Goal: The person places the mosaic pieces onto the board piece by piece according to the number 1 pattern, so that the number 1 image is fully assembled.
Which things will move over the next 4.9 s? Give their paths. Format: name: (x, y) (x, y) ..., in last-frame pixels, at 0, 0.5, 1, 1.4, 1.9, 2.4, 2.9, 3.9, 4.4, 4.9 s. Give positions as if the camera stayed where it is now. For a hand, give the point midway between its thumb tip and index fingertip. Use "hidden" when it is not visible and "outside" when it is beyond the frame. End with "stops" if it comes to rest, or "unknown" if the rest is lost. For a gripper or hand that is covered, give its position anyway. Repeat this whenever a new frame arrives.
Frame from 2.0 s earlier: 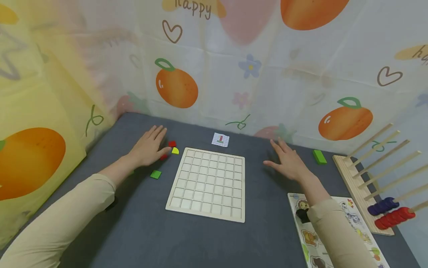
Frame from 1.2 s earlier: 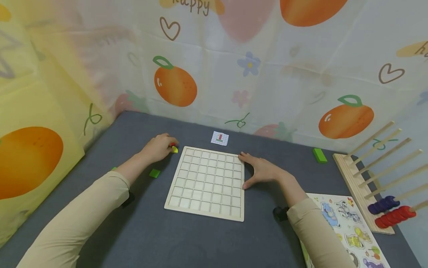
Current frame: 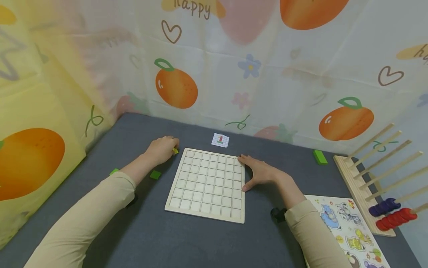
yellow quarter-circle mosaic tile: (176, 151) (181, 149) (195, 153) (204, 157) (206, 162) stops
left hand: (173, 151) (178, 150) (191, 152) (201, 155) (202, 160) (202, 161) (203, 162) (198, 157) (186, 144) (176, 133)

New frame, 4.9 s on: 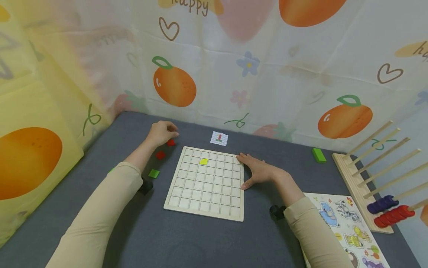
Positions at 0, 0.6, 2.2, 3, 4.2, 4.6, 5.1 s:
red square mosaic tile: (171, 143) (171, 143) (172, 142) (188, 143) (212, 161) stops
left hand: (174, 132) (171, 137) (168, 141) (184, 141) (210, 158) stops

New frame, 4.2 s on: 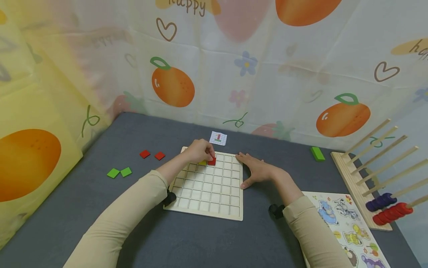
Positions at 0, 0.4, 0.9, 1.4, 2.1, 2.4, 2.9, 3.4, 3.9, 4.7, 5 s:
left hand: (209, 158) (208, 159) (209, 161) (208, 161) (194, 150) (176, 142) (151, 143) (144, 152) (143, 154) (143, 153) (149, 152)

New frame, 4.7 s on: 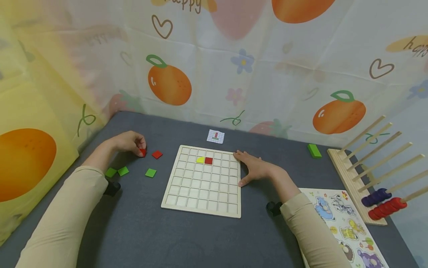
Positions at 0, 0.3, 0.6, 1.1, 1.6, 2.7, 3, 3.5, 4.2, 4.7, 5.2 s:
red square mosaic tile: (143, 152) (148, 151) (158, 150) (176, 154) (194, 157) (208, 168) stops
left hand: (140, 152) (146, 151) (155, 151) (173, 154) (190, 157) (205, 166) (205, 166) (205, 167) (199, 160) (180, 147) (164, 146)

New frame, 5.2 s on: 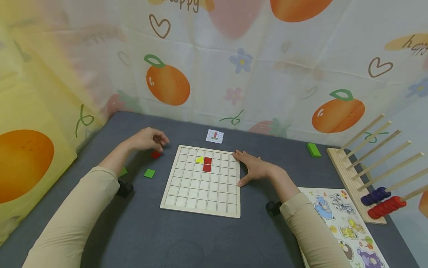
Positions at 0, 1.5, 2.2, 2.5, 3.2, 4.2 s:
red square mosaic tile: (156, 155) (157, 155) (160, 155) (167, 155) (189, 158) (206, 176)
left hand: (163, 146) (155, 157) (158, 155) (166, 153) (189, 156) (202, 173)

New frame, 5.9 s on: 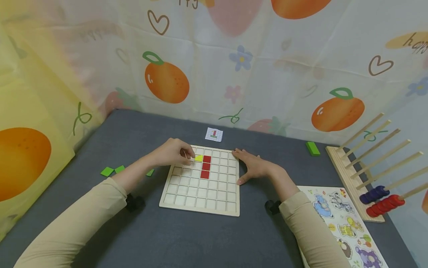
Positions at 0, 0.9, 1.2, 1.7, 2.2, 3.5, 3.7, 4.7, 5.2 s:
green square mosaic tile: (150, 173) (150, 173) (150, 173) (150, 173) (149, 171) (171, 168) (174, 170) (189, 177) (193, 182)
left hand: (188, 162) (149, 166) (147, 169) (145, 172) (147, 171) (166, 168) (170, 169) (184, 178) (188, 183)

